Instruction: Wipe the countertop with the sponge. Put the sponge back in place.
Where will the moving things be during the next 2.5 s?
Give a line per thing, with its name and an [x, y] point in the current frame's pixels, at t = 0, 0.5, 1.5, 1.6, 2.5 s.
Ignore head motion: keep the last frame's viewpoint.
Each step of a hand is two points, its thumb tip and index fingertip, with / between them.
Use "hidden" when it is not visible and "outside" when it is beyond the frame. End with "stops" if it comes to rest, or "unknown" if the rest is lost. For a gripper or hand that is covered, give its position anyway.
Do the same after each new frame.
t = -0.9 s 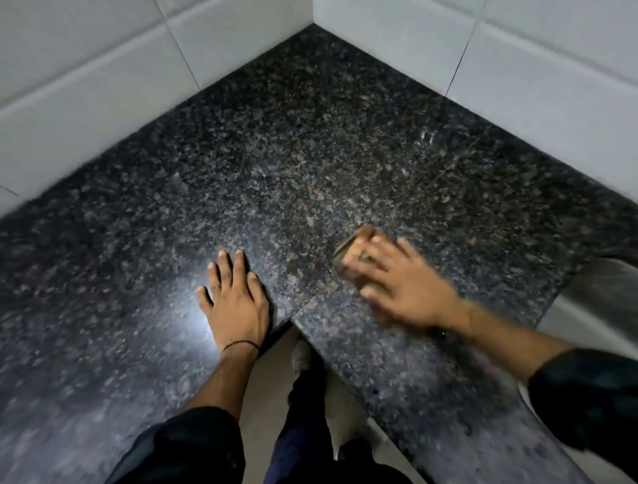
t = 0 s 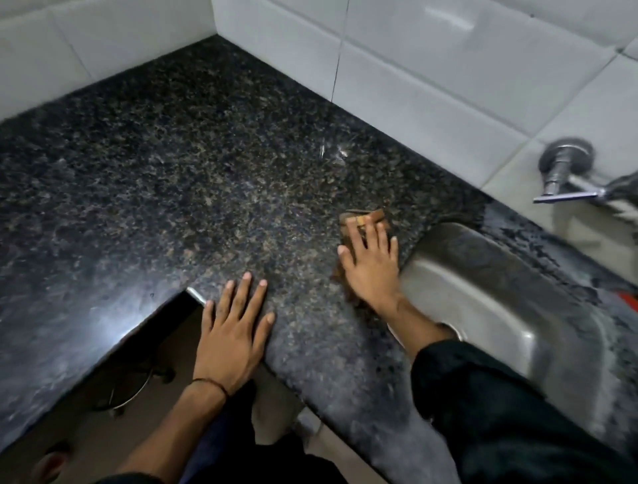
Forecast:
brown sponge cloth: [363, 237] [383, 321] [426, 435] [481, 470] outside
left hand: [269, 317]/[262, 282] [268, 319]/[262, 285] [338, 378]/[349, 374] [368, 384]/[377, 380] [530, 392]/[518, 356]
right hand: [342, 252]/[351, 225] [366, 337]/[380, 303] [438, 416]/[436, 390] [496, 454]/[491, 425] outside

